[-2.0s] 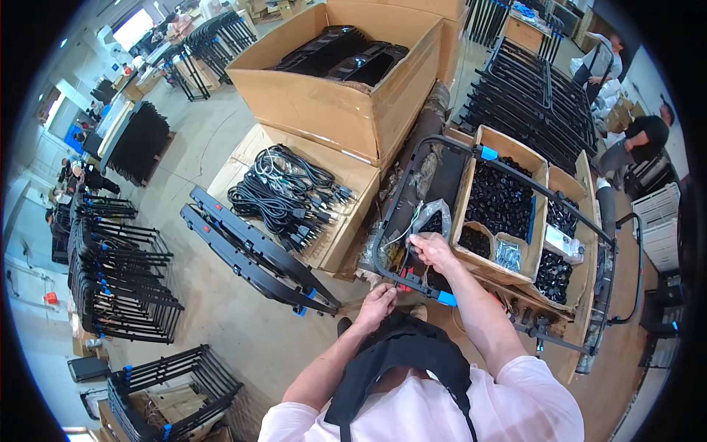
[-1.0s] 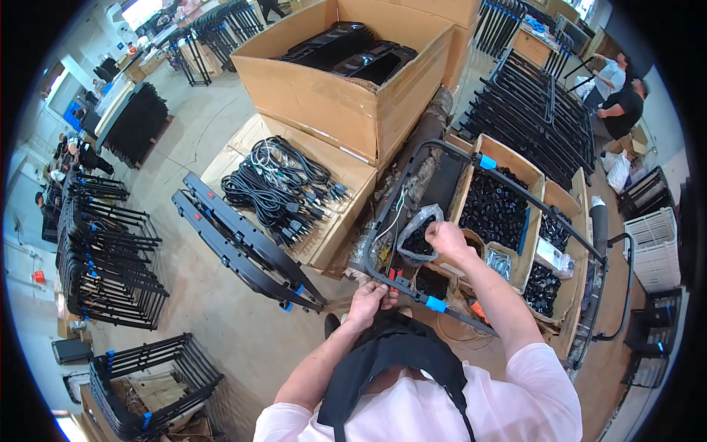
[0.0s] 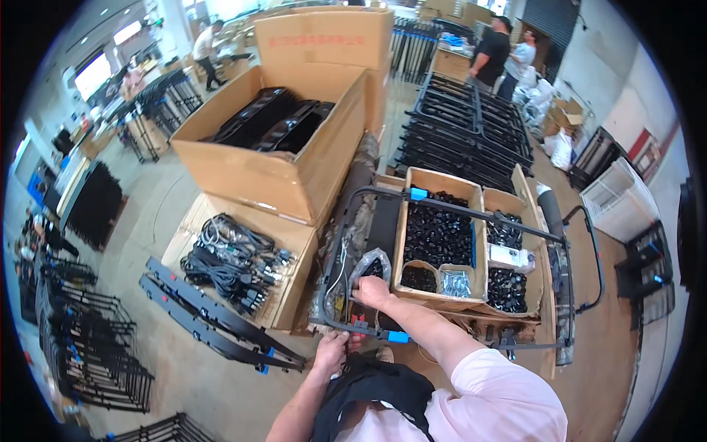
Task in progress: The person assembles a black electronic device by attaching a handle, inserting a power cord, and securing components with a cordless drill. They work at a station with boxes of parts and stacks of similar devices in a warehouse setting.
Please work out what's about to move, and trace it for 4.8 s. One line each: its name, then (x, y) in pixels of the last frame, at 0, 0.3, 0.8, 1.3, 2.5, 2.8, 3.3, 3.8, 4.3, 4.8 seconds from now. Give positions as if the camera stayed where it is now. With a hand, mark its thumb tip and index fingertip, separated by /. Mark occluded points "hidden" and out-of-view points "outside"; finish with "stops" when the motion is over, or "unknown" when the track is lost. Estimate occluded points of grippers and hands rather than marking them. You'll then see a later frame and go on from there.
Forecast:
black power cord with white wire ends: (346, 307) (346, 304) (347, 308) (354, 306) (362, 309) (355, 303) (357, 301) (359, 303) (356, 308) (352, 316)
left hand: (346, 333)/(353, 333) (345, 334)/(352, 334) (348, 333)/(351, 335) (349, 331)/(350, 335) (347, 341)/(348, 344) (343, 341)/(343, 339) (341, 345)/(345, 348) (340, 345)/(345, 347) (337, 348)/(343, 351) (335, 350)/(340, 354)
right hand: (353, 294)/(357, 290) (361, 291)/(365, 288) (373, 281)/(372, 275) (395, 348)/(392, 341) (347, 342)/(344, 335) (346, 339)/(342, 334) (346, 337)/(343, 332) (342, 342)/(339, 339) (346, 346)/(341, 341) (350, 339)/(362, 320)

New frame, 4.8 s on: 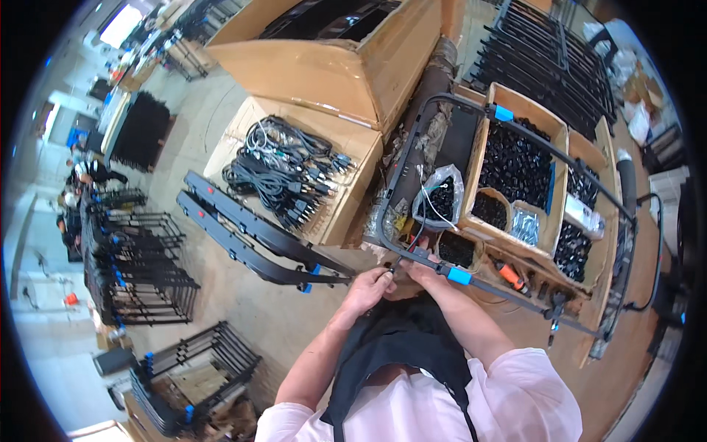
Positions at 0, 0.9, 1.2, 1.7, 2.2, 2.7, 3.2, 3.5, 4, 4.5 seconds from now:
black power cord with white wire ends: (414, 238) (419, 241) (419, 236) (417, 237) (419, 226) (412, 236) (404, 251) (404, 249) (407, 247) (435, 216)
red-handled pliers: (418, 245) (403, 293) (398, 292) (392, 300) (397, 294) (401, 289) (399, 296) (402, 289) (418, 262) (420, 248)
left hand: (390, 274)/(394, 279) (399, 265)/(403, 271) (397, 262)/(398, 268) (397, 263)/(400, 262) (418, 237)/(409, 230) (422, 228)/(412, 225) (421, 226)/(411, 224) (421, 227)/(411, 224) (419, 230)/(409, 228) (413, 204)/(409, 195)
right hand: (407, 261)/(423, 241) (401, 309)/(419, 288) (395, 311)/(417, 287) (382, 314)/(415, 283) (389, 305)/(408, 276) (385, 298)/(405, 272) (385, 304)/(406, 271) (396, 308)/(404, 293) (410, 264)/(415, 265) (408, 286)/(411, 286)

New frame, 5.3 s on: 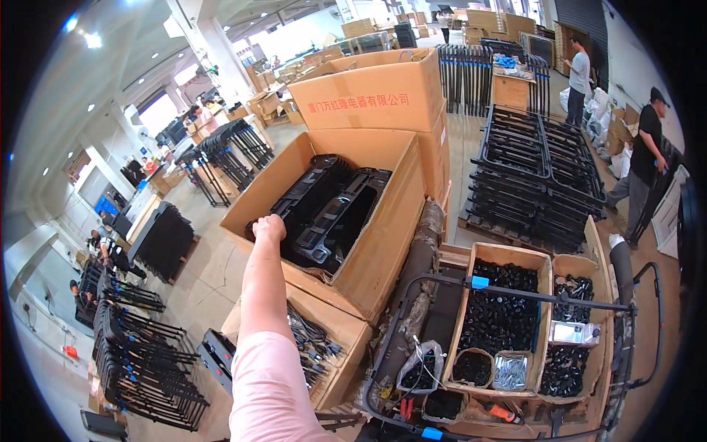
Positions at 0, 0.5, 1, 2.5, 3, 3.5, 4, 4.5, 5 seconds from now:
black vented plastic cover: (304, 193) (291, 162) (417, 343) (403, 344) stops
orange power screwdriver: (503, 413) (503, 413) (503, 413) (503, 414) (513, 416) outside outside outside (547, 429)
handful of small black screws: hidden hidden hidden hidden hidden (453, 401) (453, 400) (457, 403) (435, 429)
left hand: (278, 228)/(275, 223) (272, 208)/(270, 210) (390, 399)/(379, 385) (451, 408)/(454, 395) (456, 416)/(460, 402) (455, 405)/(454, 402) (459, 390)/(459, 398) (457, 393)/(463, 395) (441, 408)/(444, 412)
right hand: outside (466, 394)/(468, 384) (432, 355)/(432, 349) (494, 404)/(487, 406) (506, 413)/(504, 411) outside outside outside (534, 428)/(545, 399)

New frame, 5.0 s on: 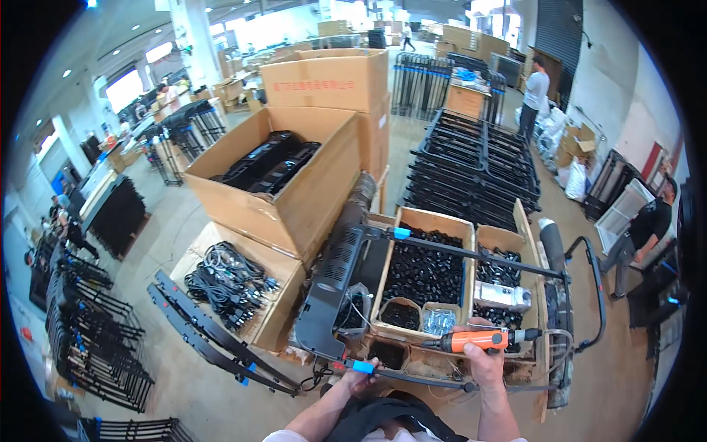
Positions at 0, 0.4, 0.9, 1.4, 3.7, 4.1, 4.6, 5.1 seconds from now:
orange power screwdriver: (478, 340) (446, 343) (405, 329) (371, 301) (326, 260) (345, 268) (390, 311) (404, 349)
handful of small black screws: (370, 376) (350, 395) (359, 343) (342, 323) (348, 313) (348, 312) (358, 327) (365, 359)
left hand: (375, 359)/(378, 363) (352, 379)/(357, 388) (354, 323)/(364, 329) (338, 305)/(347, 309) (343, 299)/(355, 298) (341, 297)/(351, 297) (355, 310)/(362, 314) (357, 345)/(368, 343)
right hand: (466, 347)/(472, 322) (437, 346)/(441, 328) (390, 337)/(399, 312) (359, 310)/(370, 288) (321, 273)/(323, 261) (335, 281)/(341, 258) (378, 321)/(388, 294) (393, 357)/(397, 331)

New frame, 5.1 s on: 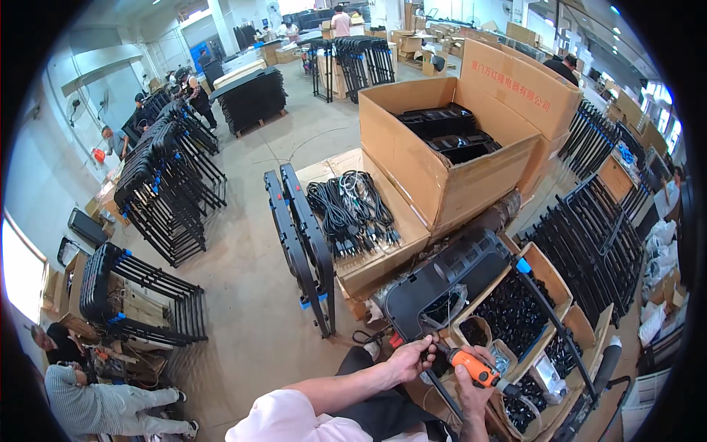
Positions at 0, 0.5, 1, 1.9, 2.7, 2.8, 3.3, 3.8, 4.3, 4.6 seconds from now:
orange power screwdriver: (475, 368) (480, 383) (453, 367) (426, 353) (435, 351) (438, 351) (432, 345) (424, 342) (410, 329) (410, 327)
handful of small black screws: (425, 354) hidden hidden hidden hidden hidden (387, 343) (391, 344) hidden hidden
left hand: (429, 337)/(438, 342) (407, 361)/(412, 367) (415, 326)/(426, 322) (402, 310)/(407, 315) (396, 341)/(399, 345) (397, 338)/(400, 343) (393, 326)/(400, 334) (396, 328)/(404, 335) (396, 339)/(402, 347) (393, 335)/(398, 345)
right hand: (459, 369)/(477, 349) (463, 381)/(484, 363) (434, 365)/(453, 347) (410, 352)/(420, 337) (415, 349)/(429, 330) (417, 350)/(434, 330) (410, 344)/(429, 324) (405, 341)/(418, 322) (395, 328)/(404, 313) (394, 328)/(401, 314)

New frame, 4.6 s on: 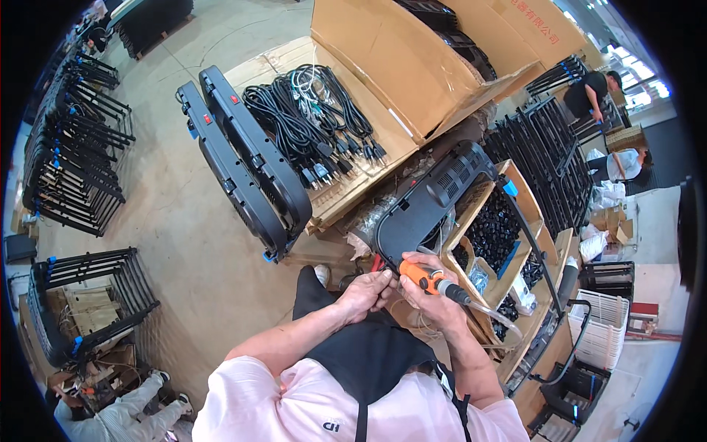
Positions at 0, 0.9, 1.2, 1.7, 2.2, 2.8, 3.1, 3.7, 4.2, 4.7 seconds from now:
orange power screwdriver: (425, 277) (459, 257) (450, 240) (429, 221) (427, 220) (483, 232) (516, 226) (541, 179) (528, 173) (524, 170)
handful of small black screws: hidden (392, 250) (395, 249) hidden hidden (413, 231) (450, 224) (487, 223) hidden hidden
left hand: (388, 275)/(396, 286) (392, 228)/(402, 236) (396, 232)/(409, 237) (399, 247)/(406, 257) (391, 247)/(397, 251) (414, 209)/(423, 215) (453, 202)/(460, 209) (490, 209)/(494, 217) (487, 201)/(491, 207) (480, 187)/(482, 189)
right hand: (404, 280)/(410, 262) (435, 261)/(451, 232) (427, 242)/(442, 216) (409, 226)/(416, 208) (407, 224)/(414, 205) (460, 231)/(475, 208) (500, 223)/(511, 203) (531, 175)/(536, 166) (517, 172)/(521, 162) (515, 171)/(518, 158)

